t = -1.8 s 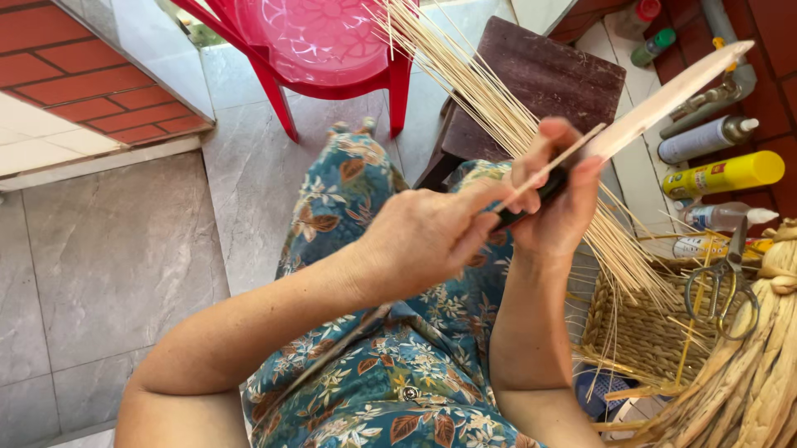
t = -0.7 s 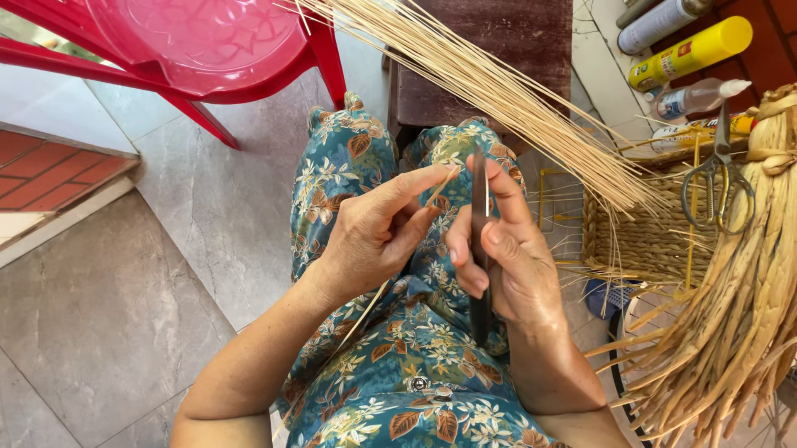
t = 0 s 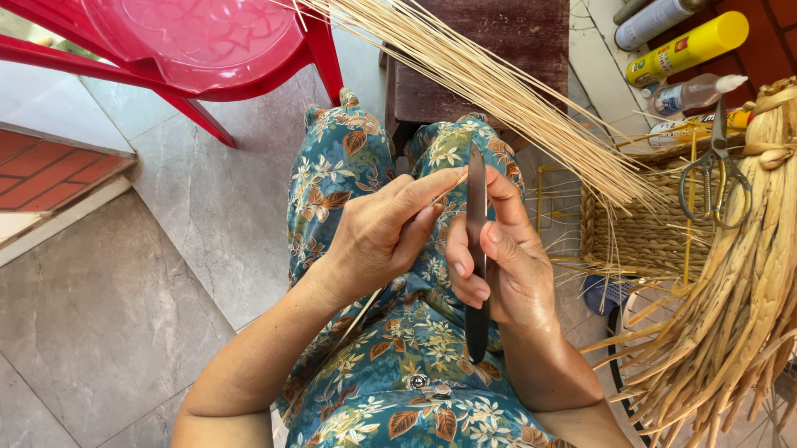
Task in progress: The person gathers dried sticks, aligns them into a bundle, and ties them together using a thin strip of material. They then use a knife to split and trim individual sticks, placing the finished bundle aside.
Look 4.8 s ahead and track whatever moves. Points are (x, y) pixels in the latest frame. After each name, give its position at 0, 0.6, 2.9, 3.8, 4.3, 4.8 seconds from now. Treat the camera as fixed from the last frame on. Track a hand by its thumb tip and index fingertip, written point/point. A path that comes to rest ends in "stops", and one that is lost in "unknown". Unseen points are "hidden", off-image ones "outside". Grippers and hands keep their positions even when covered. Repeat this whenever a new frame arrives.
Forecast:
black-handled knife: (477, 251) (475, 252) (421, 255) (411, 264) (384, 303) (504, 234)
thin dried stick: (389, 274) (380, 276) (388, 176) (398, 138) (369, 113) (231, 161)
right hand: (502, 222)/(478, 167) (495, 216)/(476, 167) (409, 207)/(384, 191) (396, 217)/(370, 204) (349, 271)/(327, 266) (466, 213)/(455, 199)

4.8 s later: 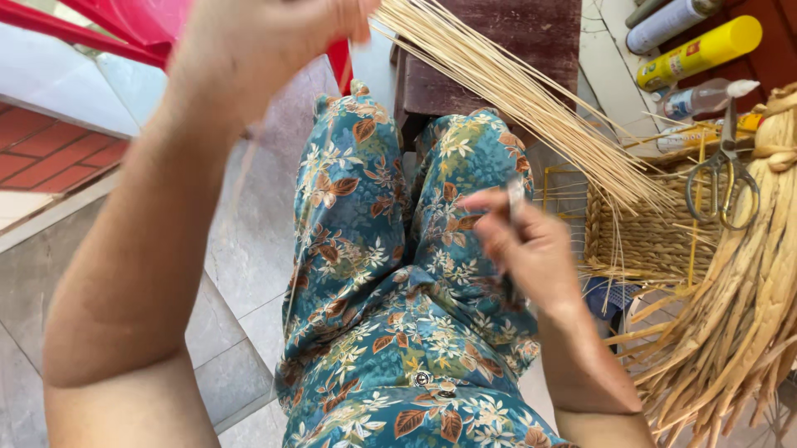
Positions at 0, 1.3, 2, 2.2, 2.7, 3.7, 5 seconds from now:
black-handled knife: (514, 243) (546, 22) (550, 58) stops
metal scissors: (725, 162) (725, 162) (742, 171) (739, 169) (572, 212) (714, 188) (722, 175)
thin dried stick: (247, 162) (334, 58) (354, 63) (359, 63) (407, 87) (421, 127) (189, 67)
thin split stick strip: hidden hidden hidden hidden hidden (429, 153) (216, 70)
left hand: (354, 19)/(359, 16) (340, 11)/(342, 19) (354, 10)/(358, 19) (364, 14)/(368, 23) (422, 54)/(421, 60) (456, 106)/(464, 98) (212, 82)/(215, 83)
right hand: (476, 219)/(466, 205) (533, 48)/(565, 11) (709, 212)/(742, 189) (717, 208)/(768, 179) (547, 220)/(557, 194) (695, 206)/(740, 194) (357, 82)/(346, 75)

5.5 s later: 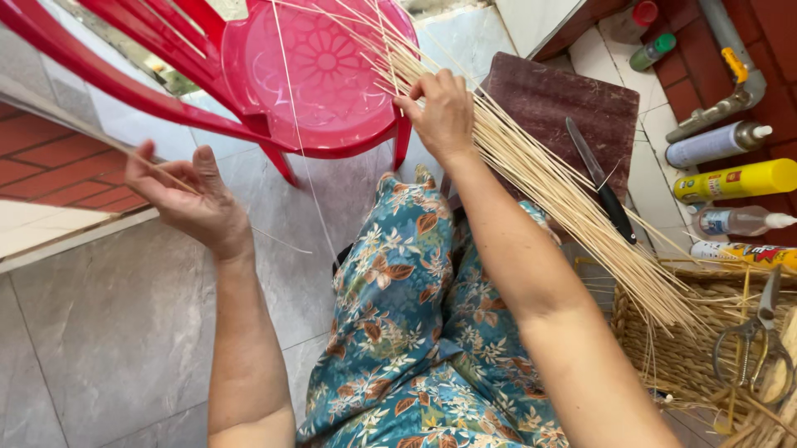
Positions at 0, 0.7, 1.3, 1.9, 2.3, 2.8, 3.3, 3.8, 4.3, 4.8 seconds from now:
black-handled knife: (600, 182) (600, 182) (600, 182) (600, 182) (600, 182) (600, 182) (632, 184) (750, 259) (749, 267) (744, 304)
thin dried stick: (143, 162) (150, 204) (154, 330) (283, 150) (232, 157) (331, 222) (509, 214) (537, 220) (564, 275) (574, 325)
thin pale stick strip: (387, 50) (397, 54) (393, 117) (349, 161) (282, 158) (374, 165) stops
left hand: (207, 150)/(160, 145) (155, 130)/(134, 121) (96, 286)/(113, 269) (332, 196)/(305, 209) (284, 219)/(271, 226) (321, 277)/(330, 257) (426, 303)/(434, 293) (401, 322)/(410, 313) (347, 329)/(356, 322) (282, 296)/(283, 276)
right hand: (398, 102)/(417, 101) (417, 112)/(426, 121) (414, 162)/(421, 175) (373, 233)/(382, 244) (317, 239)/(331, 229) (658, 168)/(652, 158) (631, 204)/(644, 184) (710, 250)/(687, 231) (746, 244)/(722, 242) (761, 288)/(755, 271)

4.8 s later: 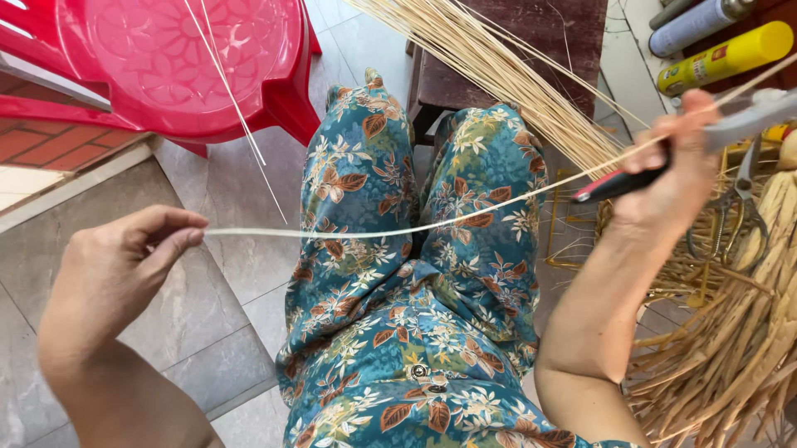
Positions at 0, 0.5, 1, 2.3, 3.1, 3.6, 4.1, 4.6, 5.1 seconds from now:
black-handled knife: (685, 147) (451, 220) (541, 224) (521, 250) (517, 241) (502, 241) (500, 243) (493, 244) (489, 257)
thin dried stick: (511, 202) (414, 258) (406, 282) (406, 287) (416, 286) (415, 246) (418, 228) (451, 191) (436, 189)
left hand: (198, 235)/(196, 215) (442, 189)/(446, 121) (485, 194)/(502, 164) (483, 201)/(505, 173) (482, 192)/(503, 169) (476, 194)/(485, 180) (462, 195)/(466, 181) (461, 200)/(466, 179) (509, 134)/(492, 129)
right hand: (701, 125)/(695, 110) (402, 268)/(410, 260) (554, 238)/(510, 186) (545, 251)/(527, 184) (537, 235)/(526, 168) (531, 220)/(502, 164) (517, 217)/(488, 169) (508, 209)/(475, 165) (484, 213)/(454, 175)

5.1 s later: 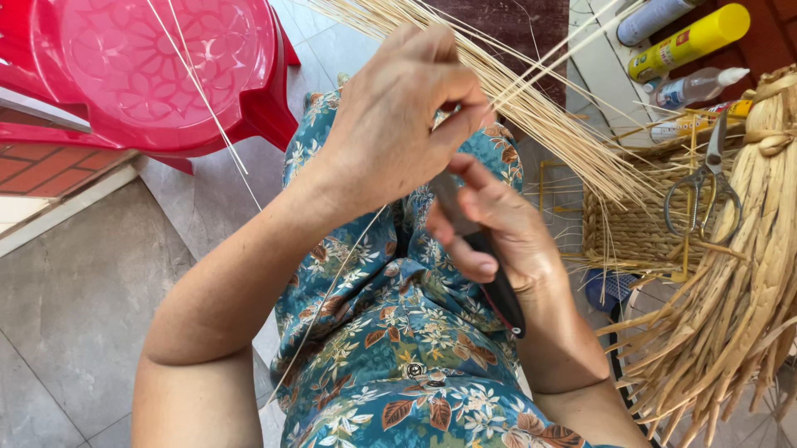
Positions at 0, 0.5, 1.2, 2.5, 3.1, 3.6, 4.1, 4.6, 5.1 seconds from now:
black-handled knife: (471, 234) (477, 223) (423, 250) (450, 222) (448, 222) (394, 275) (461, 264) (479, 199) (469, 206)
thin dried stick: (417, 172) (464, 134) (462, 124) (431, 136) (438, 132) (422, 71) (257, 107) (348, 163) (420, 189)
left hand: (483, 114)/(467, 110) (466, 138)/(446, 119) (504, 81)/(500, 90) (437, 142)/(409, 131) (458, 117)/(456, 114) outside/(420, 12) (258, 72)/(251, 33) (333, 203)/(355, 176) (357, 268)/(379, 258)
right hand: (465, 193)/(435, 160) (484, 181)/(456, 153) (418, 215)/(386, 191) (446, 184)/(420, 158) (439, 183)/(412, 159) (384, 258)/(354, 246) (454, 251)/(424, 235) (475, 174)/(461, 150) (467, 162)/(446, 136)

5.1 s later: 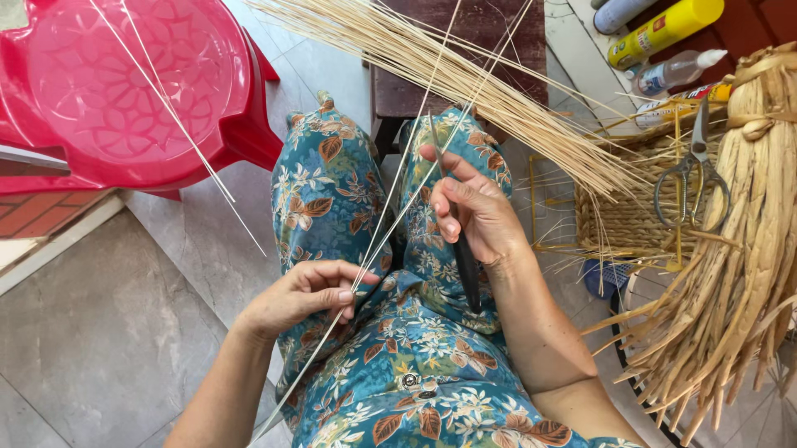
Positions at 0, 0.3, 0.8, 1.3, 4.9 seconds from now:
black-handled knife: (456, 221) (461, 225) (470, 222) (469, 233) (626, 221)
thin dried stick: (405, 209) (449, 166) (459, 166) (452, 174) (548, 220)
thin split stick strip: (401, 168) (360, 195) (162, 198) (171, 194) (147, 129)
left hand: (351, 294)/(373, 281) (330, 303)/(346, 289) (173, 206)/(171, 192) (180, 190)/(148, 172) (338, 3)/outside
right hand: (447, 180)/(426, 153) (454, 185)/(432, 160) (463, 186)/(446, 161) (459, 187)/(440, 163) (629, 188)/(619, 193)

